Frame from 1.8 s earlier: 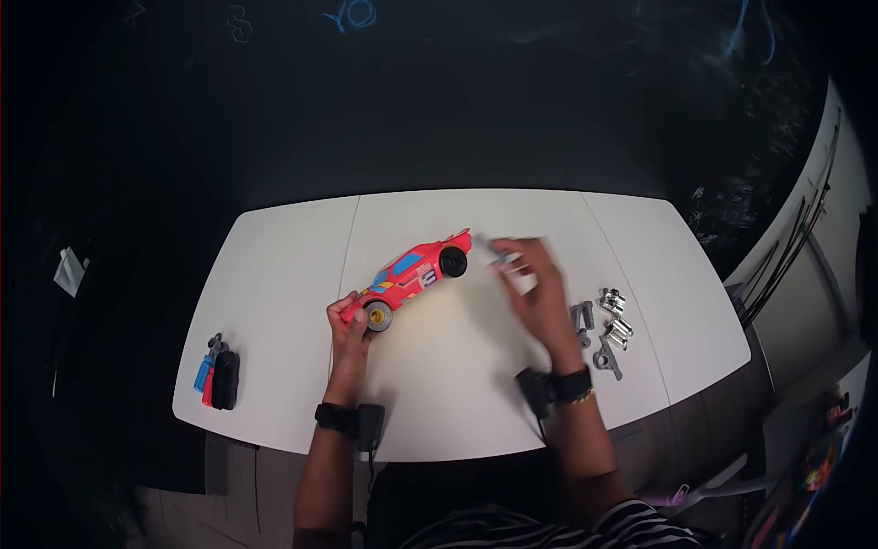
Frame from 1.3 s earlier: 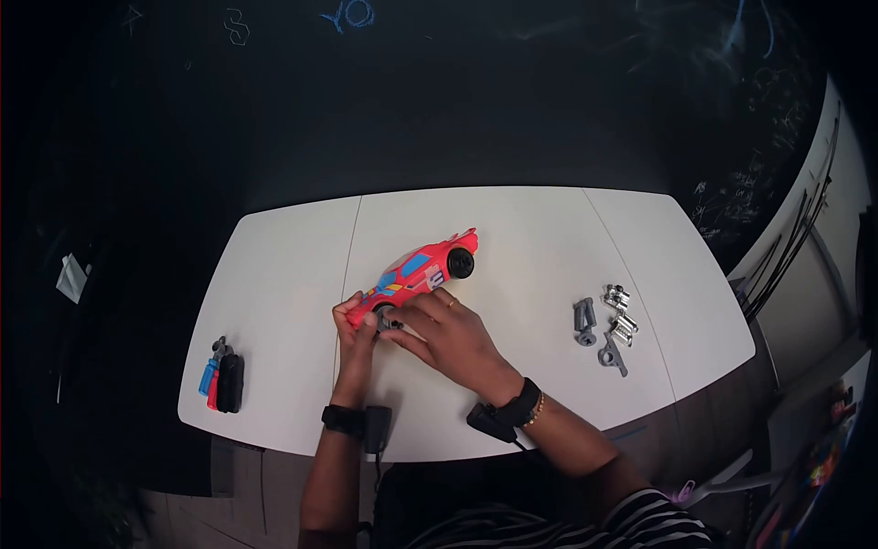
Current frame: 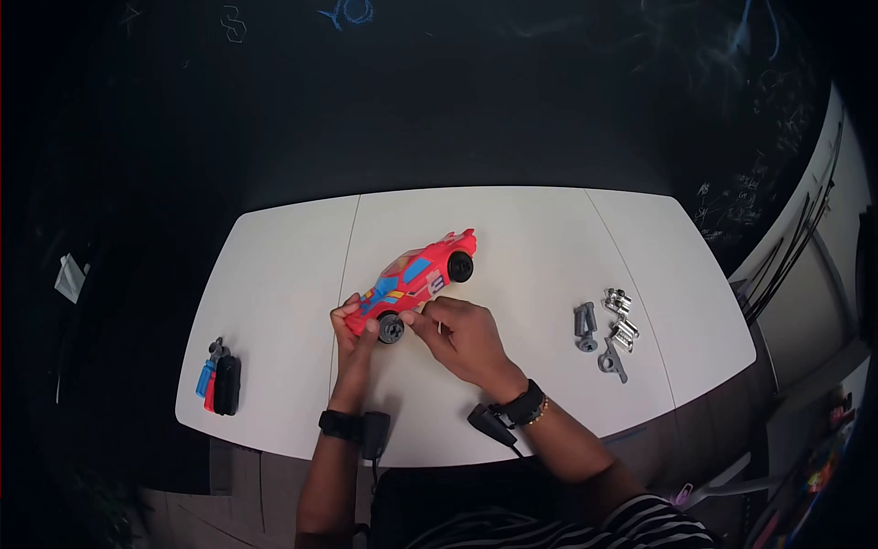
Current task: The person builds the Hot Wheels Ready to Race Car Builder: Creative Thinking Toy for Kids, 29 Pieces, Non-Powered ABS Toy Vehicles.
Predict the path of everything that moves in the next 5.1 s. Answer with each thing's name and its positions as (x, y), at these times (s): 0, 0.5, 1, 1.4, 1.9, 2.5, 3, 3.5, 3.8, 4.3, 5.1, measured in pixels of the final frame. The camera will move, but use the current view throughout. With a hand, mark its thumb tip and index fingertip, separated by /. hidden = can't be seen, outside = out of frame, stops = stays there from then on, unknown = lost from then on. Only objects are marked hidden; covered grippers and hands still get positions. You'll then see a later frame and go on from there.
red and yellow toy car: (413, 277) (412, 278) (411, 279) (410, 280) (410, 280) (410, 280) (409, 279) (410, 285) (408, 261) (453, 286) (435, 318)
gray wide-head bolt: (392, 329) (392, 331) (394, 330) (395, 330) (394, 332) (394, 332) (393, 330) (379, 331) (355, 327) (506, 373) (477, 366)
left hand: (370, 316)/(358, 300) (373, 316)/(358, 301) (375, 316)/(359, 301) (377, 317)/(358, 302) (379, 317)/(359, 302) (379, 317)/(358, 302) (378, 316)/(358, 301) (351, 308)/(351, 300) (329, 307)/(362, 289) (356, 285)/(399, 256) (362, 285)/(382, 273)
right hand: (410, 326)/(422, 319) (404, 337)/(402, 316) (401, 339)/(404, 314) (408, 335)/(412, 318) (410, 331)/(412, 315) (397, 334)/(405, 322) (395, 340)/(397, 319) (418, 313)/(428, 300) (427, 288)/(421, 269) (456, 337)/(478, 252) (610, 347)/(624, 341)

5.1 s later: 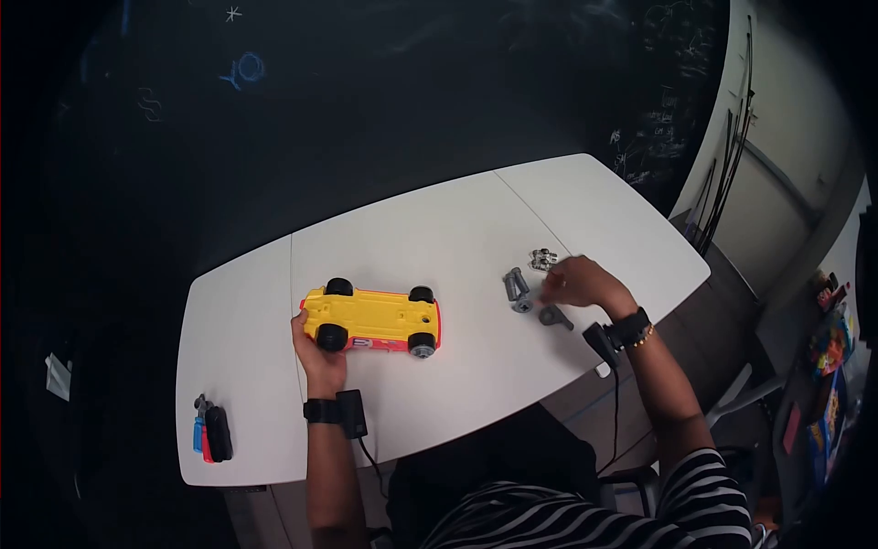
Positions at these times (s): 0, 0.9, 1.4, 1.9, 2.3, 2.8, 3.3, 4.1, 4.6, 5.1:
gray bumper piece with ring: (556, 317) (562, 323) (509, 323) (437, 323) (436, 325) (434, 325) (435, 322) (436, 328) stops
gray wide-head bolt: (521, 303) (521, 303) (521, 303) (521, 303) (521, 303) (522, 303) (522, 303) (430, 312) (425, 317) (426, 318)
right hand: (541, 300)/(555, 291) (553, 335)/(567, 308) (504, 350)/(498, 314) (421, 303)/(433, 295) (422, 305)/(439, 294) (425, 299)/(442, 287) (516, 315)/(527, 297) (434, 318)/(413, 303) (431, 321)/(416, 305) (424, 311)/(422, 305)

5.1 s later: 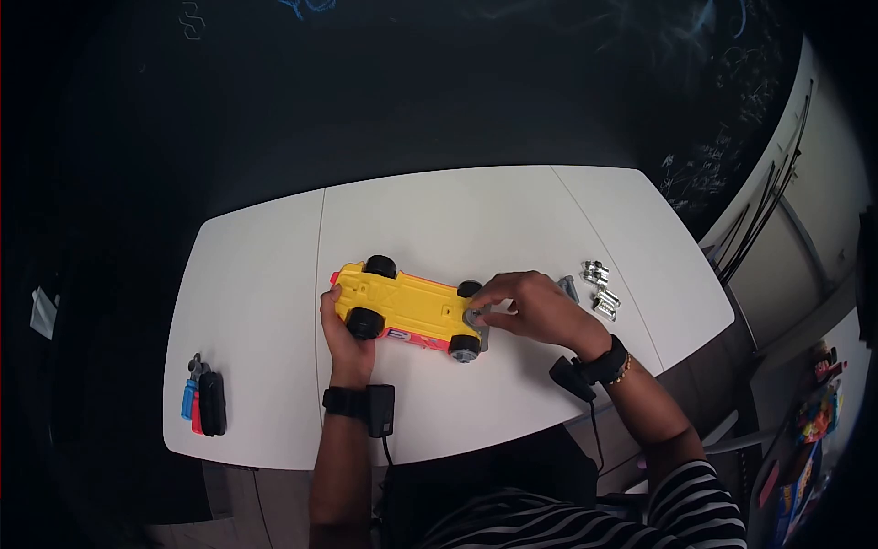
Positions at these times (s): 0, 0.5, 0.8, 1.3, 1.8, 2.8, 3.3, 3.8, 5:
red and yellow toy car: (409, 306) (409, 305) (409, 306) (409, 307) (409, 306) (419, 286) (439, 302) stops
chrome exhaust pipes piece: (606, 303) (606, 303) (606, 303) (606, 303) (606, 303) (606, 303) (606, 303) (606, 303) (506, 286)
left hand: (336, 283)/(357, 265) (337, 283)/(357, 265) (335, 283)/(356, 267) (336, 281)/(357, 266) (337, 281)/(357, 265) (317, 276)/(362, 258) (366, 289)/(370, 260) (377, 291)/(362, 259) (369, 292)/(358, 263)
right hand: (482, 312)/(479, 303) (480, 303)/(475, 261) (492, 306)/(481, 270) (478, 301)/(481, 276) (487, 318)/(474, 285) (487, 322)/(486, 273) (512, 305)/(498, 292) (529, 315)/(503, 298) (514, 284)/(503, 267)

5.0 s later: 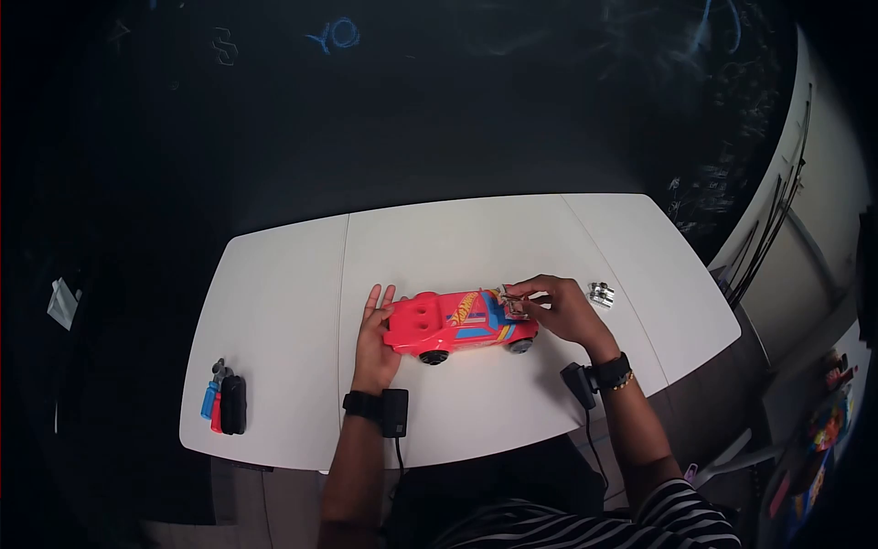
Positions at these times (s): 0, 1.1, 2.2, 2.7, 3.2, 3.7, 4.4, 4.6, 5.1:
chrome engine block: (601, 294) (601, 294) (601, 294) (587, 270) (452, 287) (425, 315) stops
small gray screw: (577, 308) (577, 308) (577, 308) (577, 308) (577, 308) (577, 308) (574, 306) (577, 296) (505, 275)
right hand: (521, 301)/(511, 286) (516, 314)/(507, 302) (596, 288)/(605, 260) (583, 282)/(579, 257) (448, 310)/(445, 272) (426, 330)/(420, 302) (577, 313)/(574, 285) (582, 307)/(575, 285) (508, 283)/(512, 265)

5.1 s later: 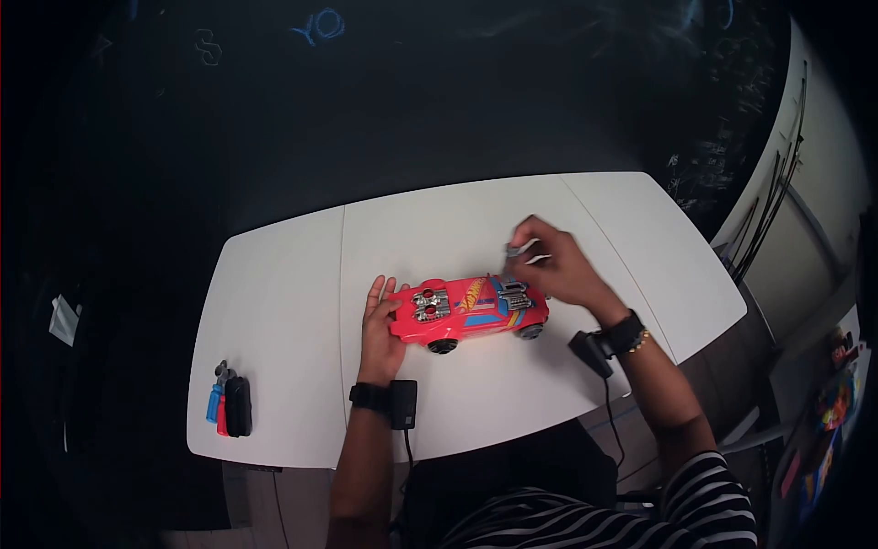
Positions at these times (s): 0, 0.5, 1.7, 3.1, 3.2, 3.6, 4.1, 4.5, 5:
small gray screw: (510, 257) (422, 295) (426, 291) hidden hidden hidden (435, 294) (435, 293) hidden
small gray screw: (573, 293) (573, 293) (573, 293) (573, 293) (573, 293) (573, 293) (564, 277) (513, 254) (439, 304)
right hand: (514, 264)/(517, 245) (435, 294)/(434, 285) (413, 286)/(420, 280) (431, 288)/(434, 279) (433, 286)/(437, 277) (436, 294)/(430, 280) (558, 284)/(564, 273) (512, 264)/(507, 245) (445, 311)/(434, 289)

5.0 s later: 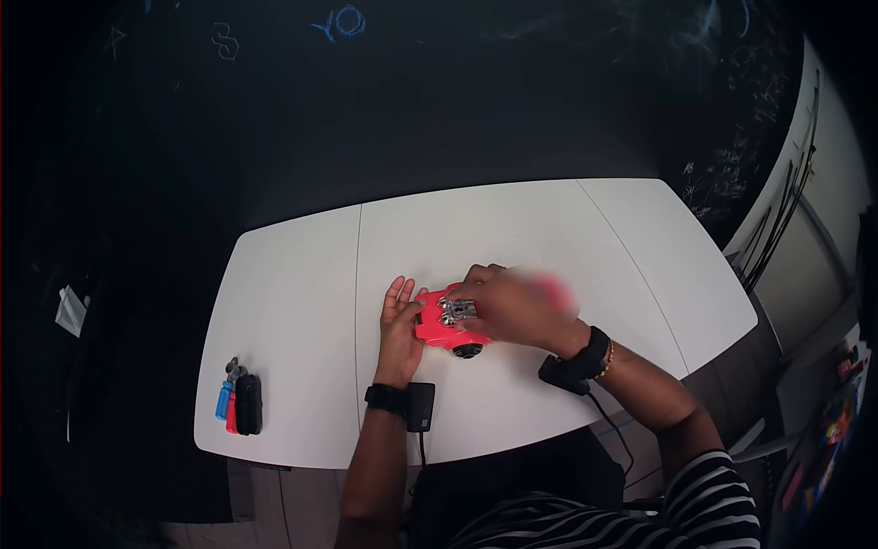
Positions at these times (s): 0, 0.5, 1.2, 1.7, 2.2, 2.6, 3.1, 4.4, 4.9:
right hand: (466, 315)/(454, 293) (459, 308)/(457, 290) (455, 304)/(438, 274) (459, 298)/(448, 282) (464, 306)/(453, 288) (460, 306)/(451, 289) (464, 309)/(453, 291) (501, 276)/(513, 250) (575, 267)/(572, 262)

